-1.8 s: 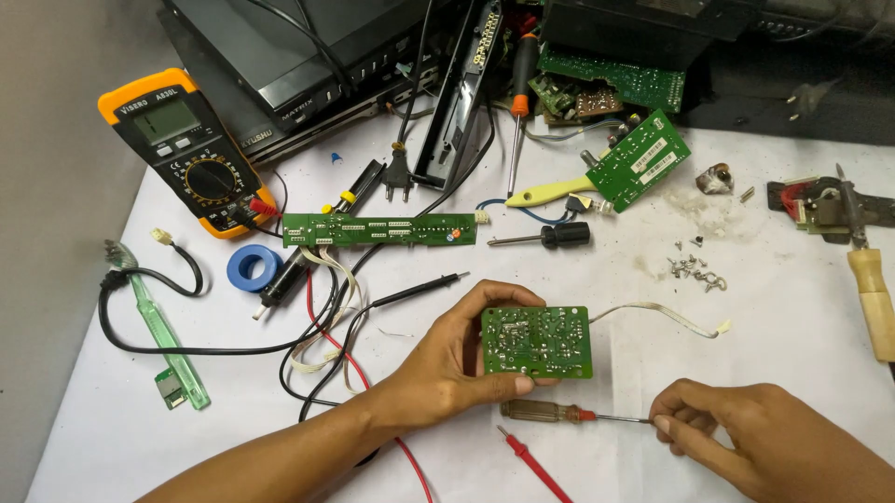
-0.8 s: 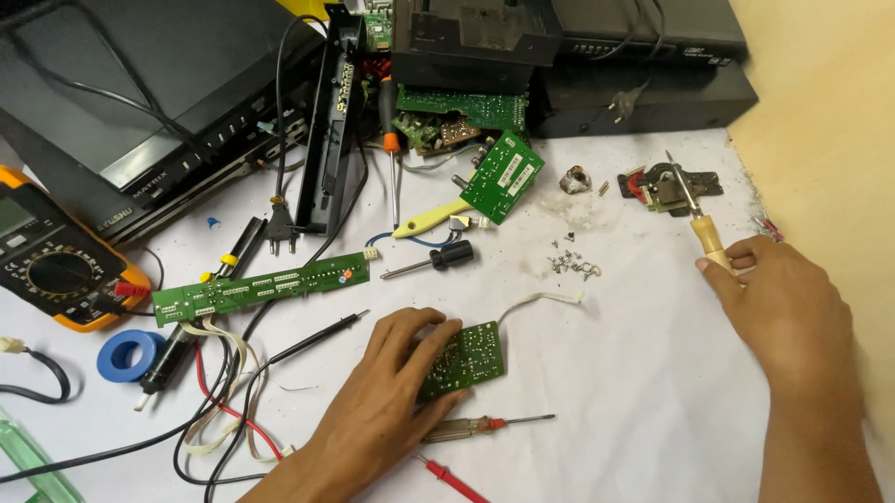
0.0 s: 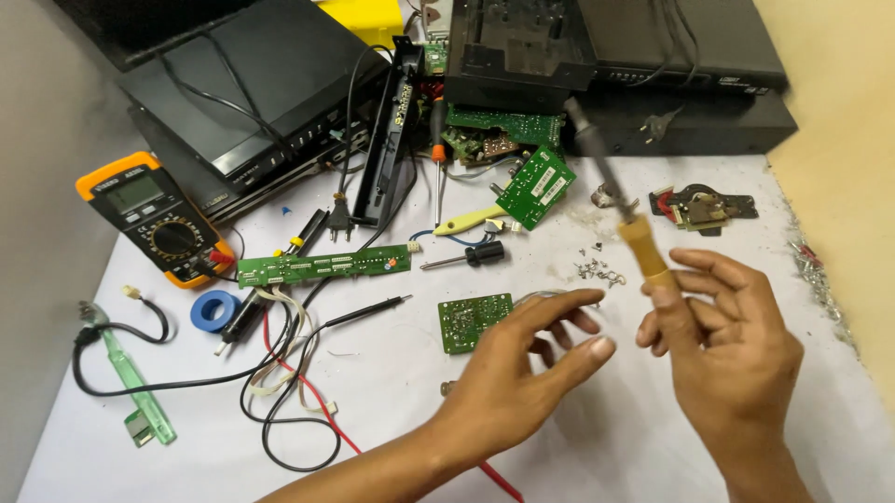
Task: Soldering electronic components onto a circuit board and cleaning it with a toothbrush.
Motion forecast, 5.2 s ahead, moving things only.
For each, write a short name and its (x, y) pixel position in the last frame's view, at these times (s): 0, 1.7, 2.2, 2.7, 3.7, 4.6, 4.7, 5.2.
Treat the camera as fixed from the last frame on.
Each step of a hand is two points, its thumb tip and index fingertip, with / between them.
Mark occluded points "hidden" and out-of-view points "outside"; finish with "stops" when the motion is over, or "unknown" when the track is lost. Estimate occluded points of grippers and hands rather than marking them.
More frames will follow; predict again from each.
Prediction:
soldering iron with wooden handle: (638, 238) (763, 185) (598, 310) (575, 287) (554, 294) stops
left hand: (606, 345)/(607, 296) (469, 378)/(461, 297) (461, 368)/(460, 307) (462, 363)/(457, 304) stops
right hand: (658, 285)/(685, 255) (819, 210)/(824, 217) (672, 331)/(684, 340) (658, 327)/(675, 336) (637, 328)/(646, 337) stops

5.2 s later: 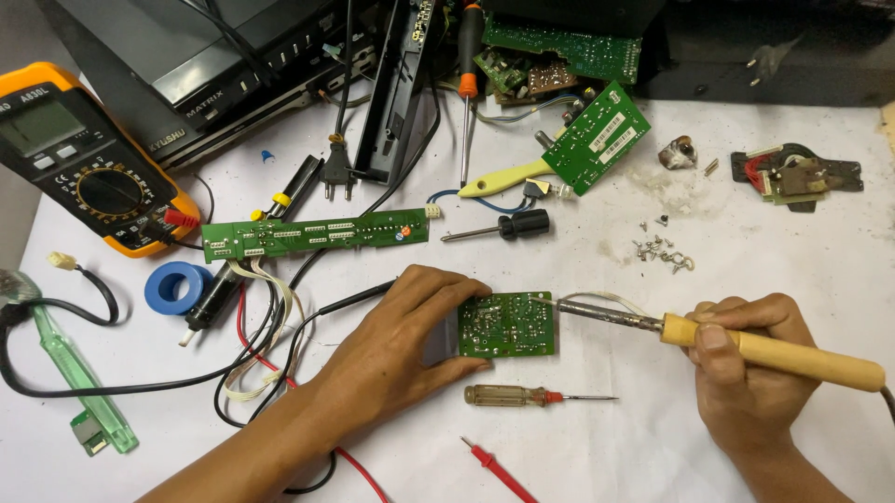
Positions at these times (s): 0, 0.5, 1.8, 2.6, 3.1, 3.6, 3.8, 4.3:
soldering iron with wooden handle: (685, 331) (684, 330) (685, 331) (724, 312) (814, 207) (794, 192) stops
right hand: (711, 325)/(723, 331) (709, 325)/(722, 329) (713, 325)/(722, 326) (756, 305)/(769, 314) (838, 202)/(856, 215) (810, 187)/(841, 196) stops

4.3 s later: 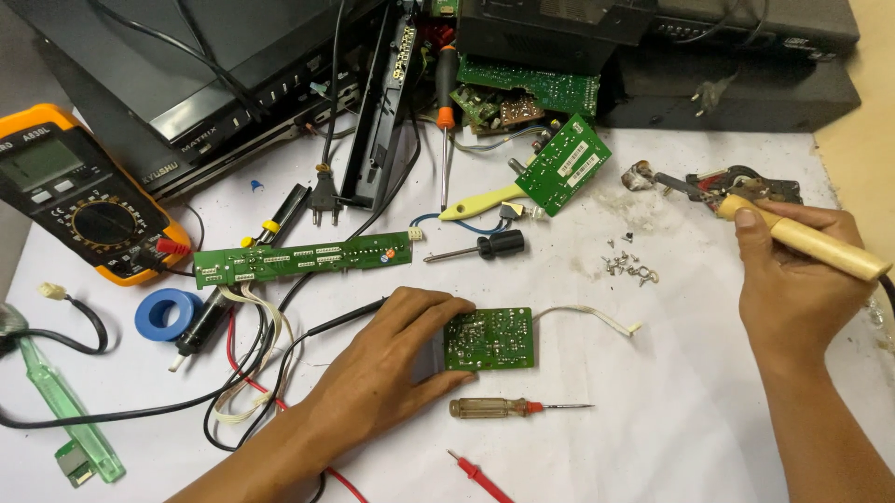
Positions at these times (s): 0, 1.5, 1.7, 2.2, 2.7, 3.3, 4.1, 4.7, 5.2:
soldering iron with wooden handle: (736, 208) (660, 316) (669, 323) (662, 339) (669, 334) (683, 335) (672, 335) (672, 335) (681, 332)
left hand: (474, 374)/(471, 305) (467, 380)/(452, 304) stops
right hand: (749, 202)/(776, 212) (688, 306)/(689, 314) (697, 314)/(702, 321) (687, 328)/(699, 333) (696, 320)/(706, 331) (709, 318)/(719, 334) (697, 319)/(707, 332) (698, 321)/(709, 332) (707, 317)/(721, 332)

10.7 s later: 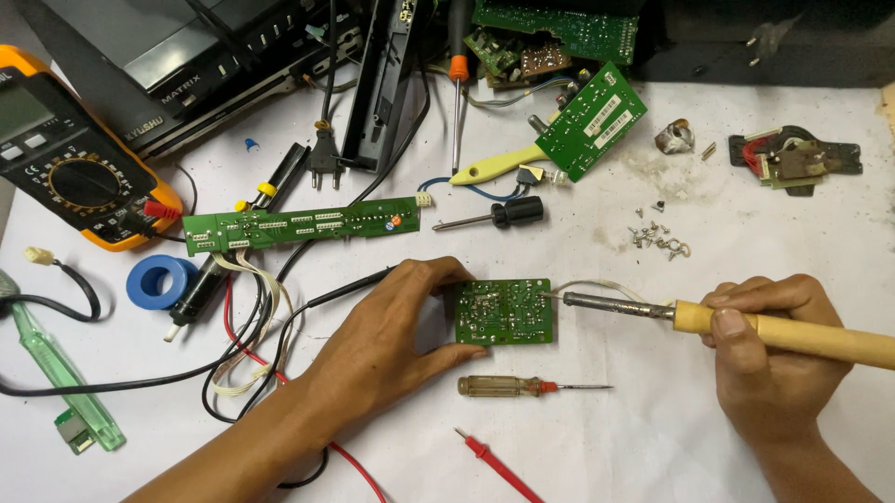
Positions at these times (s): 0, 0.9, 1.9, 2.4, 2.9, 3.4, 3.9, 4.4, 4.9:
soldering iron with wooden handle: (696, 317) (711, 316) (683, 308) (673, 323) (674, 323) (669, 327) (662, 328) (654, 329) (652, 330)
right hand: (725, 308)/(737, 310) (743, 304)/(746, 311) (724, 314)/(722, 308) (714, 325)/(712, 322) (714, 323)/(716, 327) (707, 327)/(712, 325) (698, 326)/(706, 329) (691, 326)/(696, 327) (685, 328)/(693, 326)

